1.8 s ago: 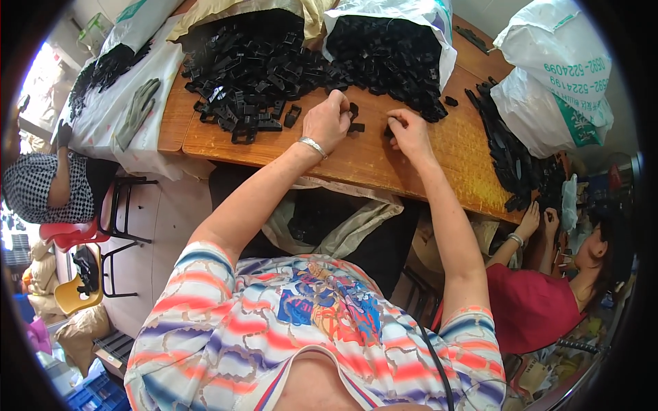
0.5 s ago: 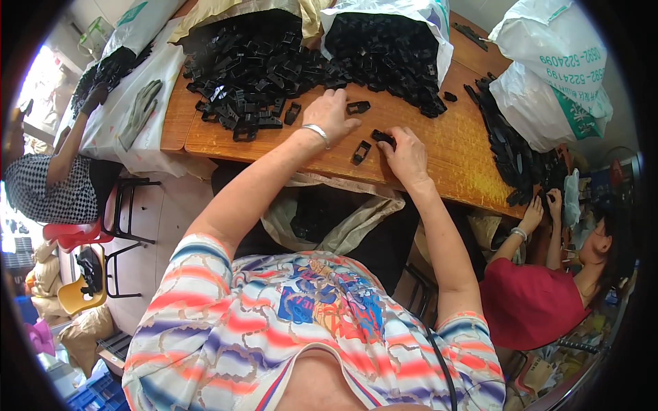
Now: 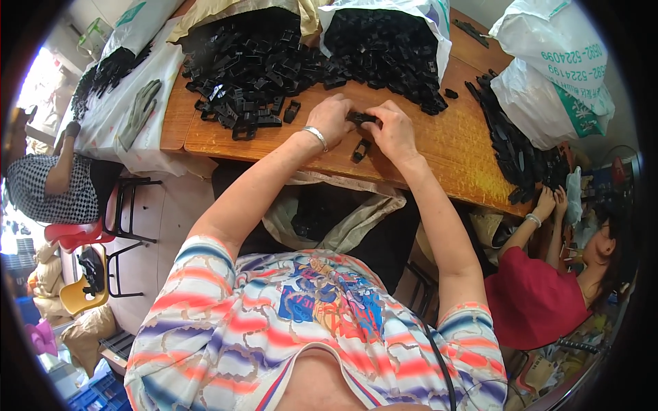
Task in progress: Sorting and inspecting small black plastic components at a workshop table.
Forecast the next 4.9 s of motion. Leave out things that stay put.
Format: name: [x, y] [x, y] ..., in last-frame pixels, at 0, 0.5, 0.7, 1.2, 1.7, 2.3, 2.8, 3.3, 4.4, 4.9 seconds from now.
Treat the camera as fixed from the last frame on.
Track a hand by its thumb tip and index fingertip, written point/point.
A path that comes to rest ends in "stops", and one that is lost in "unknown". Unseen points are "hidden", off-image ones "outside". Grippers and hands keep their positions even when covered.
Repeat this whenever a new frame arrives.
black plastic buckle frame: [361, 151] [361, 151] [361, 151] [361, 151] [357, 150] [348, 143] hidden hidden hidden hidden
black plastic buckle insert: hidden hidden hidden hidden [412, 118] [354, 146] hidden hidden hidden hidden
black plastic buckle insert: hidden hidden hidden hidden hidden hidden hidden hidden [363, 126] [350, 131]
left hand: [352, 124]/[351, 113] [352, 125]/[352, 114] [350, 124]/[349, 113] [328, 175]/[328, 158] [344, 152]/[348, 142] [344, 148]/[343, 136] [327, 93]/[335, 83] [328, 81]/[332, 78] [337, 125]/[341, 119] [339, 135]/[340, 123]
right hand: [367, 123]/[368, 112] [367, 128]/[367, 122] [371, 128]/[369, 119] [421, 133]/[421, 124] [413, 122]/[419, 116] [363, 154]/[358, 139] [330, 206]/[326, 192] [408, 111]/[405, 102] [363, 132]/[366, 119] [361, 140]/[358, 125]

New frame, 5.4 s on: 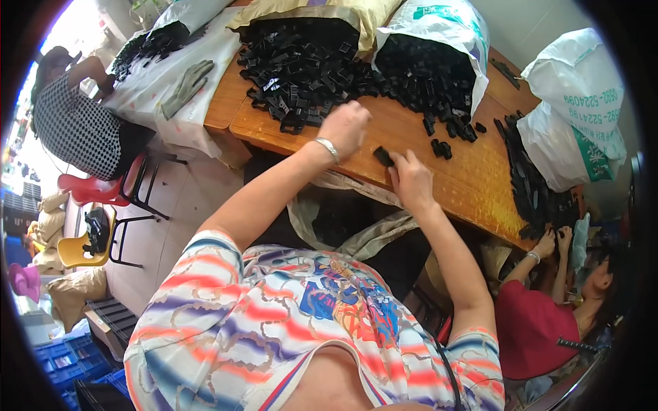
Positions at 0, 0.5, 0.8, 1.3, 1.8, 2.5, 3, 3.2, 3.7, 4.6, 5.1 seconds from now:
black plastic buckle frame: [345, 113] [355, 110] [388, 148] [384, 146] [381, 146] hidden hidden hidden hidden hidden hidden
black plastic buckle insert: [436, 148] [436, 148] [433, 145] [396, 148] [385, 150] hidden hidden hidden hidden hidden hidden
black plastic buckle insert: [429, 125] [429, 125] [429, 125] [429, 125] [429, 125] [429, 125] [424, 124] [418, 137] [407, 140] [414, 162] [421, 154]
black plastic buckle frame: hidden hidden hidden hidden hidden [376, 104] [386, 105] [382, 125] [387, 118] [375, 132] [389, 149]
black plastic buckle frame: hidden hidden hidden hidden hidden hidden hidden hidden hidden [377, 121] [406, 129]
left hand: [363, 129]/[365, 119] [353, 114]/[354, 98] [384, 152]/[386, 137] [379, 154]/[381, 141] [379, 153]/[382, 143] [370, 112]/[377, 100] [387, 110]/[385, 95] [381, 126]/[386, 114] [387, 120]/[384, 107] [382, 128]/[388, 118] [387, 150]/[390, 142]
right hand: [396, 169]/[393, 155] [407, 168]/[407, 159] [432, 150]/[439, 142] [392, 153]/[393, 142] [393, 155]/[389, 145] [381, 182]/[380, 179] [422, 131]/[428, 117] [415, 141]/[420, 130] [401, 144]/[403, 134] [408, 143]/[411, 155] [414, 136]/[419, 148]

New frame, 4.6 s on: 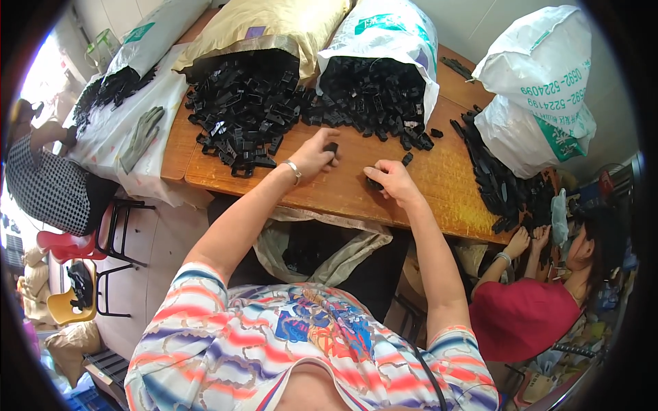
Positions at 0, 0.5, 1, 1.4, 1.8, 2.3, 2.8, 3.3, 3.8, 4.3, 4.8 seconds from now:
black plastic buckle insert: [407, 159] [407, 159] [407, 159] [407, 159] [407, 159] [407, 159] [408, 159] [382, 168] [373, 158] [356, 167] hidden
black plastic buckle insert: [373, 184] [379, 173] [375, 179] [358, 171] [350, 172] [337, 199] hidden hidden hidden hidden hidden
black plastic buckle frame: [331, 158] [347, 174] [342, 170] [344, 172] [342, 172] [335, 198] hidden hidden hidden hidden hidden
black plastic buckle frame: [331, 148] [361, 152] [361, 152] [361, 152] [361, 152] [361, 152] [359, 156] [357, 162] [357, 162] [352, 166] hidden
left hand: [337, 154]/[342, 142] [345, 175]/[347, 166] [336, 179]/[338, 161] [336, 178]/[337, 164] [336, 180]/[338, 167] [325, 173]/[335, 171] [347, 162]/[347, 151] [345, 167]/[345, 156] [347, 167]/[347, 156] [349, 170]/[353, 159] [309, 123]/[317, 114]
right hand: [365, 166]/[370, 176] [371, 156]/[377, 166] [377, 172]/[382, 170] [357, 177]/[359, 166] [350, 176]/[350, 165] [342, 206]/[342, 194] [414, 163]/[410, 152] [383, 167]/[380, 155] [372, 163]/[374, 152] [365, 178]/[367, 170] [324, 235]/[325, 219]

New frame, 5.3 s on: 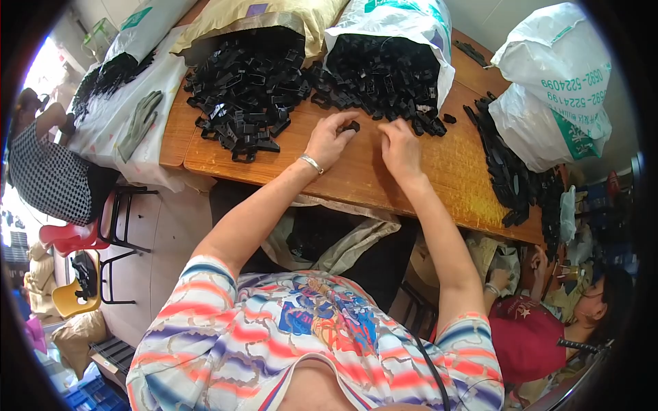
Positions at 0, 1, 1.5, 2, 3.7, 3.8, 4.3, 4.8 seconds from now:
black plastic buckle frame: [351, 127] [353, 145] [349, 142] [345, 141] hidden hidden hidden hidden
black plastic buckle insert: hidden [387, 142] [360, 143] [349, 144] hidden hidden hidden hidden
black plastic buckle insert: hidden hidden hidden hidden [374, 151] [373, 151] [378, 150] [358, 159]
left hand: [354, 133]/[353, 122] [343, 149]/[341, 135] [344, 149]/[342, 137] [342, 147]/[342, 136] [342, 163]/[354, 141] [340, 162]/[348, 141] [341, 163]/[341, 149] [342, 163]/[342, 151]
right hand: [384, 134]/[379, 128] [387, 146]/[389, 135] [360, 147]/[359, 139] [357, 150]/[352, 142] [377, 143]/[379, 137] [381, 149]/[377, 137] [376, 155]/[378, 145] [356, 163]/[355, 151]

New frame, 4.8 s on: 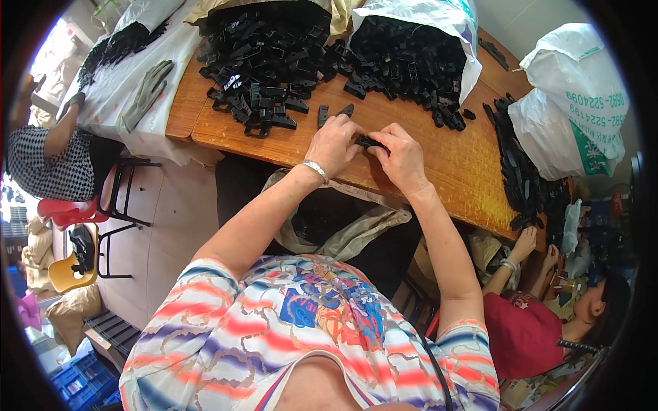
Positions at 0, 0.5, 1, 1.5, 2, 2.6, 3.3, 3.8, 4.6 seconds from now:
black plastic buckle frame: [363, 141] [362, 140] [355, 178] hidden hidden hidden hidden hidden hidden
black plastic buckle insert: [374, 143] [372, 141] [357, 180] hidden hidden hidden hidden hidden hidden
black plastic buckle frame: [345, 111] [345, 111] [349, 111] [365, 134] [365, 144] [365, 142] [358, 140] [360, 140] [338, 201]
black plastic buckle insert: hidden hidden hidden hidden [419, 134] [398, 134] [371, 139] [370, 140] [340, 202]
black plastic buckle frame: [323, 116] [323, 116] [323, 116] [323, 116] [323, 116] [323, 116] [323, 116] [323, 116] [340, 130]
left hand: [357, 146]/[358, 133] [357, 147]/[357, 133] [349, 121]/[350, 111] [359, 140]/[360, 128] [356, 147]/[357, 141] [357, 148]/[361, 132] [357, 146]/[355, 132] [357, 147]/[357, 134] [326, 119]/[334, 112]
right hand: [372, 147]/[372, 134] [374, 145]/[372, 133] [359, 188]/[360, 173] [421, 141]/[423, 135] [409, 131]/[423, 128] [402, 135]/[399, 124] [374, 144]/[375, 134] [376, 145]/[373, 132] [345, 210]/[350, 202]

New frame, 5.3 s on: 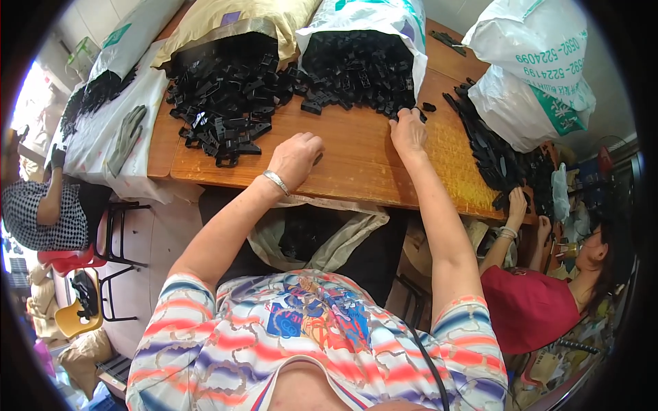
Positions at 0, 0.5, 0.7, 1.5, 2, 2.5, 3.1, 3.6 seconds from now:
black plastic buckle insert: hidden [378, 130] [374, 130] [321, 155] [315, 162] hidden hidden hidden
black plastic buckle frame: hidden hidden hidden hidden hidden [314, 114] [328, 158] [326, 155]
black plastic buckle insert: hidden hidden hidden [379, 114] [379, 114] [379, 114] [364, 133] [340, 145]
left hand: [315, 151]/[318, 149] [309, 165]/[310, 150] [310, 163]/[313, 148] [309, 164]/[306, 151] [300, 160]/[307, 151] [307, 110]/[309, 103] [320, 149]/[320, 146] [315, 159]/[316, 146]
right hand: [391, 121]/[400, 115] [378, 133]/[384, 124] [373, 133]/[376, 124] [324, 158]/[318, 146] [327, 167]/[318, 155] [350, 160]/[349, 153] [368, 134]/[365, 124] [341, 152]/[340, 140]

